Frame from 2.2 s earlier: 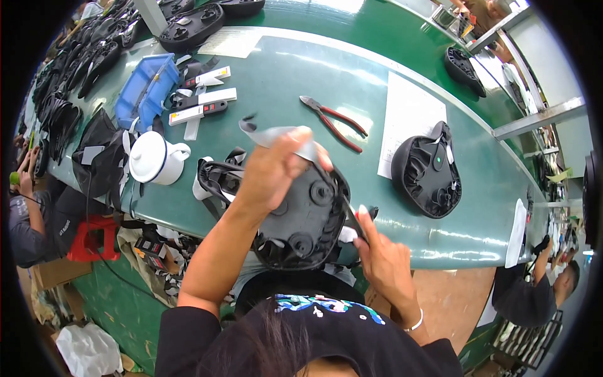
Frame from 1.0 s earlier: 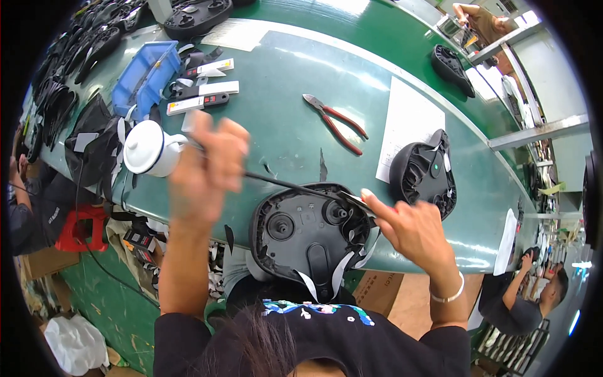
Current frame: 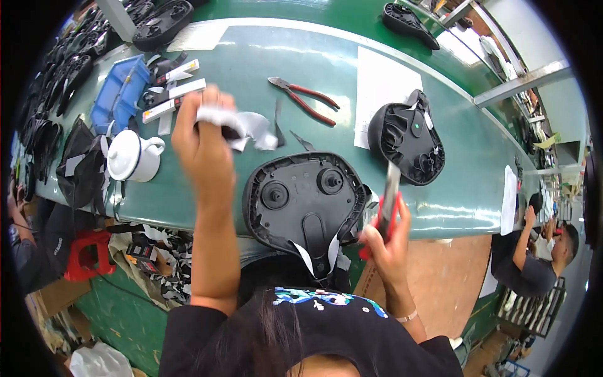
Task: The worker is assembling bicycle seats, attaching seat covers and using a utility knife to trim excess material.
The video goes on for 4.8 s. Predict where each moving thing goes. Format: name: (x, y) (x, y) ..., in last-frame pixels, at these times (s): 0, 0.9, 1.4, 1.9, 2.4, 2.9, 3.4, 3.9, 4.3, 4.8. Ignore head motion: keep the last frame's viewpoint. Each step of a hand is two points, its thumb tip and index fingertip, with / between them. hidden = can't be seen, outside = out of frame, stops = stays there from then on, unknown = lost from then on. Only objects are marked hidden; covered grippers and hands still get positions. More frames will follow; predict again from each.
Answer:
red utility knife: (386, 209) (352, 189) (387, 194) (412, 102) (359, 13) (382, 45) (359, 167) (332, 212) (317, 157) (353, 156)
black bicycle seat: (303, 205) (282, 162) (298, 166) (235, 9) outside stops
black bicycle seat: (408, 24) (408, 24) (408, 24) (408, 24) (408, 24) outside (262, 154) (262, 176) (258, 195) (269, 195)
black and grey cover strip: (240, 124) (229, 222) (323, 167) stops
left hand: (211, 101)/(218, 109) (326, 182)/(317, 189) (264, 123)/(253, 124) (258, 64)/(259, 70) (281, 82)/(277, 85) (263, 67)/(269, 73) (263, 116)/(259, 115) (243, 135)/(233, 128) (227, 157)/(217, 151) (310, 163)/(299, 163)
right hand: (365, 227)/(390, 196) (359, 203)/(367, 167) (370, 211)/(380, 193) (399, 115)/(405, 108) (348, 11)/(356, 9) (371, 49)/(370, 49) (351, 189)/(361, 151) (331, 237)/(339, 203) (321, 179)/(334, 138) (348, 181)/(359, 143)

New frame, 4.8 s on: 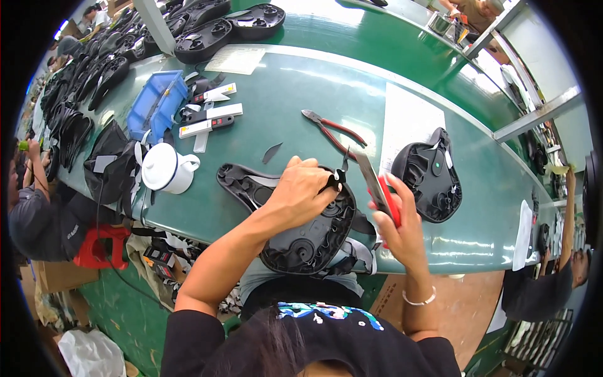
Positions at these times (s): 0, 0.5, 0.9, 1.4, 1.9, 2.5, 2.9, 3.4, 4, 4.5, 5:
red utility knife: (379, 193) (358, 236) (356, 216) (360, 190) (364, 201) (356, 269) (361, 220) (378, 239) (452, 225) (396, 238) (358, 205)
black bicycle seat: (300, 221) (304, 215) (304, 186) (309, 223) (310, 239) (304, 230) (306, 242) (303, 239) (301, 28) stops
black bicycle seat: (429, 178) (429, 178) (429, 178) (429, 178) (429, 178) (429, 178) (429, 178) (429, 178) (429, 178) (368, 186) (294, 204)
black and grey cover strip: (358, 250) (358, 250) (358, 250) (358, 250) (358, 250) (358, 250) (358, 250) (358, 250) (374, 269) hidden hidden
black and grey cover strip: (332, 181) (263, 158) (314, 124) (239, 194) (328, 193) (217, 147) (305, 206) (278, 173) (339, 230) hidden hidden
left hand: (339, 196)/(328, 194) (269, 135)/(278, 154) (306, 121)/(298, 131) (178, 173)/(224, 217) (329, 196)/(324, 185) (183, 124)/(195, 127) (311, 223)/(296, 219) (283, 183)/(275, 183) (354, 268)/(349, 255) (301, 167)/(315, 171) (296, 159)/(294, 158)
right hand: (372, 216)/(385, 182) (358, 254)/(370, 222) (362, 233)/(367, 205) (384, 204)/(361, 184) (374, 214)/(363, 189) (359, 284)/(371, 254) (372, 235)/(365, 201) (368, 255)/(381, 225) (443, 218)/(451, 212) (380, 245)/(384, 234) (373, 220)/(367, 191)

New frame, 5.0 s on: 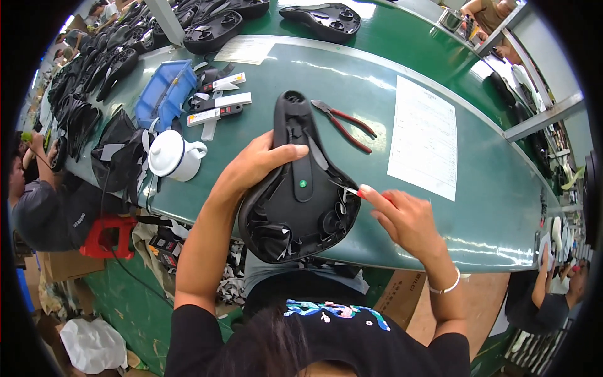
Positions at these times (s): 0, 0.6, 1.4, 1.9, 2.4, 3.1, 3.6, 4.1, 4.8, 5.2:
red utility knife: (364, 195) (387, 223) (374, 206) (371, 218) (376, 252) (379, 184) (375, 225) (382, 229) (396, 254) (440, 207)
black bicycle seat: (298, 193) (293, 216) (306, 215) (305, 211) (307, 224) (306, 206) (307, 197) (313, 230) (317, 227) (311, 9)
short black cover scrap: hidden hidden (344, 176) (281, 101) (273, 118) stops
black and grey cover strip: hidden hidden hidden hidden hidden (338, 185) (309, 157) (243, 175) (303, 148) hidden
left hand: (300, 147)/(299, 147) (267, 180)/(267, 172) (344, 187)/(327, 191) (291, 123)/(293, 147) (304, 177)/(288, 186) (344, 189)/(337, 187) (299, 138)/(297, 146) (215, 133)/(219, 153) (312, 177)/(298, 164) (346, 159)/(346, 160)
right hand: (379, 211)/(372, 181) (362, 237)/(381, 205) (380, 221)/(383, 185) (375, 237)/(377, 203) (375, 259)/(390, 226) (371, 206)/(387, 172) (384, 241)/(382, 210) (396, 247)/(384, 218) (389, 265)/(402, 242) (435, 208)/(440, 202)

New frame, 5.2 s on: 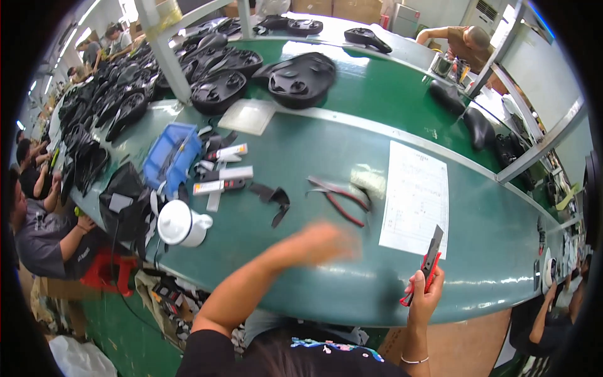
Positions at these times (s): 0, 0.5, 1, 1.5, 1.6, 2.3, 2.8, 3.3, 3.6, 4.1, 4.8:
red utility knife: (427, 267) (446, 127) (444, 102) (438, 100) (437, 108) (368, 283) (375, 256) (354, 302) (348, 242) (378, 258) (360, 248)
black bicycle seat: (302, 79) (341, 64) stops
black bicycle seat: (447, 97) (447, 97) (447, 97) (447, 97) (413, 83) (344, 219) (310, 251) (299, 270) (297, 276) (305, 280) (309, 265)
black and grey cover strip: hidden hidden hidden hidden hidden hidden hidden hidden hidden (335, 247) (275, 211)
left hand: (336, 234)/(336, 233) (356, 229)/(350, 229) (366, 226)/(358, 228) (371, 224)/(361, 227) (371, 225)/(362, 227) (317, 192)/(329, 198) (311, 212)/(309, 208) (280, 235)/(280, 234) (272, 251)/(270, 240) (333, 255)/(328, 253) (330, 218)/(318, 218)
right hand: (421, 269)/(427, 262) (438, 121)/(442, 120) (440, 94)/(437, 96) (437, 95)/(436, 96) (435, 99)/(436, 100) (362, 288)/(363, 273) (376, 267)/(371, 247) (353, 315)/(363, 288) (348, 262)/(362, 229) (367, 276)/(380, 240) (362, 272)/(363, 243)

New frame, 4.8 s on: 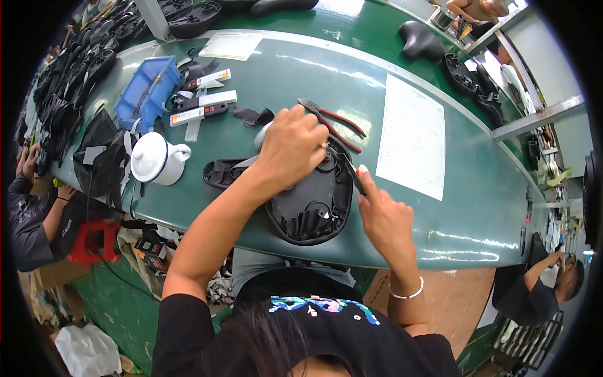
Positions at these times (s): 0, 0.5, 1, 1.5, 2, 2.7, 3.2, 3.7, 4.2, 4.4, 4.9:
red utility knife: (356, 179) (362, 174) (381, 208) (361, 197) (367, 250) (439, 98) (425, 72) (451, 176) (370, 196) (363, 181) (371, 229)
black bicycle seat: (303, 193) (317, 213) (319, 224) (310, 231) (310, 221) (293, 100) (243, 15) stops
black bicycle seat: (420, 41) (420, 41) (420, 41) (420, 41) (420, 41) (420, 41) (366, 11) (404, 42) (306, 179) (307, 174) (290, 198)
black bicycle seat: (459, 75) (459, 75) (459, 75) (459, 75) (459, 75) (459, 75) (410, 38) (424, 127) stops
black and grey cover strip: (264, 138) (268, 185) (324, 189) (319, 220) (211, 117) (371, 84) (214, 132) stops
left hand: (325, 142)/(312, 142) (218, 178)/(249, 217) (295, 181)/(291, 170) (330, 225)/(324, 217) (107, 124)/(141, 130) (271, 75)/(277, 87) (343, 45)/(351, 28) (283, 22)/(295, 36) (286, 133)/(284, 137) (314, 122)/(305, 127) (273, 146)/(266, 149)
right hand: (359, 206)/(360, 174) (374, 182)/(349, 166) (393, 226)/(381, 196) (381, 213)/(367, 182) (360, 271)/(372, 238) (422, 100)/(425, 96) (420, 68)/(424, 68) (442, 172)/(445, 166) (368, 206)/(372, 179) (372, 196)/(358, 173) (362, 241)/(376, 210)

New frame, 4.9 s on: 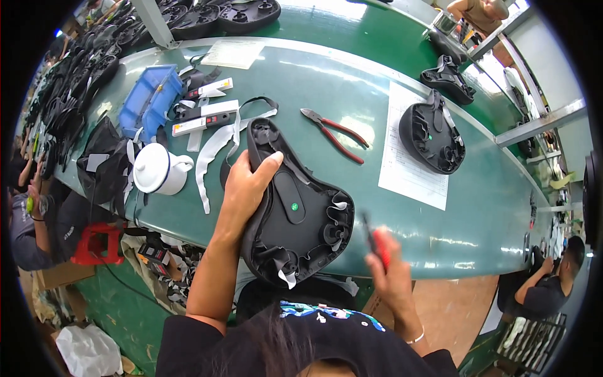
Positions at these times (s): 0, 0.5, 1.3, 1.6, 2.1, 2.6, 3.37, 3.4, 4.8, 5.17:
red utility knife: (377, 243) (366, 186) (363, 218) (356, 214) (369, 219) (355, 204) (359, 207) (362, 217) (446, 46) (361, 4)
black bicycle seat: (295, 215) (285, 232) (290, 222) (288, 223) (289, 218) (283, 211) (283, 238) (291, 239) (269, 8) outside
black and grey cover strip: hidden (336, 201) (326, 178) (336, 191) (328, 172) (318, 169) (251, 195) (221, 191) (303, 119) (305, 111)
left hand: (279, 156)/(272, 159) (330, 201)/(318, 180) (326, 179)/(324, 163) (342, 190)/(325, 192) (340, 175)/(322, 188) (314, 176)/(298, 178) (201, 158)/(236, 193) (157, 149)/(194, 182) (280, 34)/(290, 44) (331, 52)/(321, 25)
right hand: (367, 255)/(383, 224) (354, 205)/(370, 169) (363, 234)/(366, 204) (358, 230)/(360, 199) (361, 236)/(368, 204) (364, 225)/(363, 196) (379, 221)/(358, 196) (384, 234)/(365, 208) (430, 47)/(436, 45) outside

